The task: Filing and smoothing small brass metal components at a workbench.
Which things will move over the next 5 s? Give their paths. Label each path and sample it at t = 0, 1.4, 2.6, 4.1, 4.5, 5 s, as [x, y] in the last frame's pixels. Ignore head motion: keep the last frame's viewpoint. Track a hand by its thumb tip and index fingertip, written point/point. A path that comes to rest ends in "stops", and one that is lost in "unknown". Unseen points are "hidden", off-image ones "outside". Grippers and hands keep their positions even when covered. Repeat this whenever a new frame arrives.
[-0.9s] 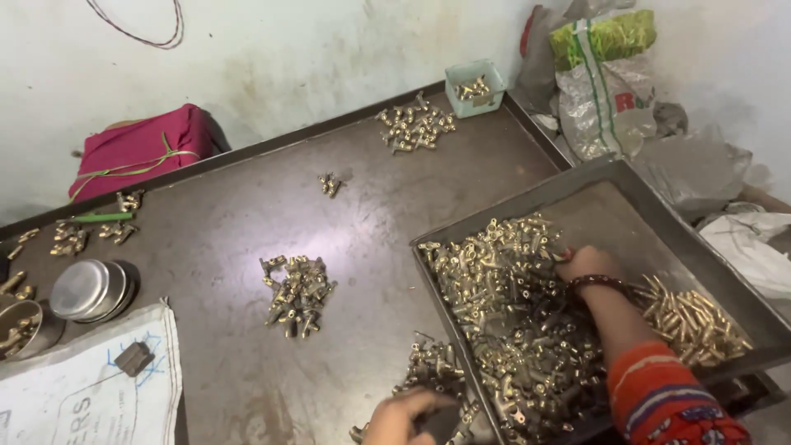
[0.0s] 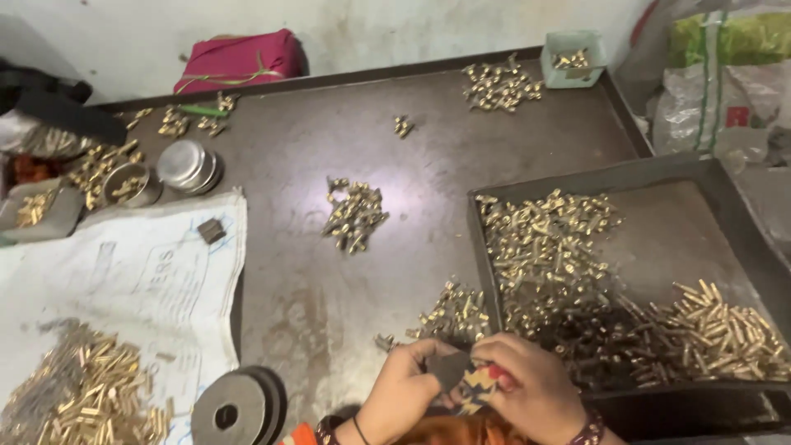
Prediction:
dark flat abrasive pad: [447, 368] [358, 346] [352, 194] [498, 340] [487, 332] [426, 361]
red patterned cloth scrap: [482, 383] [421, 339] [558, 351] [565, 357] [564, 342] [524, 374]
left hand: [454, 372]/[463, 360] [365, 342]/[372, 327] [353, 204]/[353, 184] [502, 341]/[519, 335] [489, 340]/[514, 323] [431, 353]/[442, 348]
right hand: [491, 383]/[478, 353] [428, 342]/[420, 336] [560, 354]/[550, 343] [545, 358]/[545, 338] [550, 339]/[564, 302] [506, 366]/[504, 356]

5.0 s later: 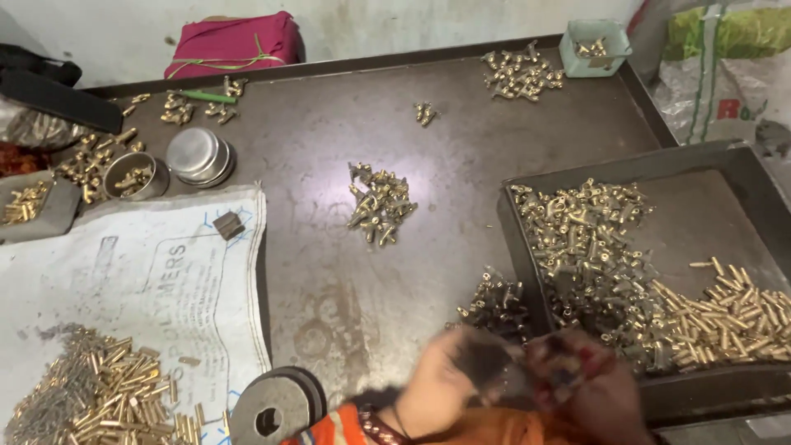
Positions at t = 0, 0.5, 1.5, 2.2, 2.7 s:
dark flat abrasive pad: [480, 360] [396, 336] [451, 355] [361, 194] [399, 313]
red patterned cloth scrap: [569, 368] [545, 358] [500, 338] [500, 341] [726, 275]
left hand: [485, 351]/[496, 345] [405, 332]/[411, 314] [443, 373]/[446, 334] [356, 207]/[354, 182] [395, 325]/[407, 304]
right hand: [549, 361]/[546, 351] [472, 328]/[471, 321] [473, 334]/[480, 345] [489, 361]/[486, 348] [711, 282]/[724, 285]

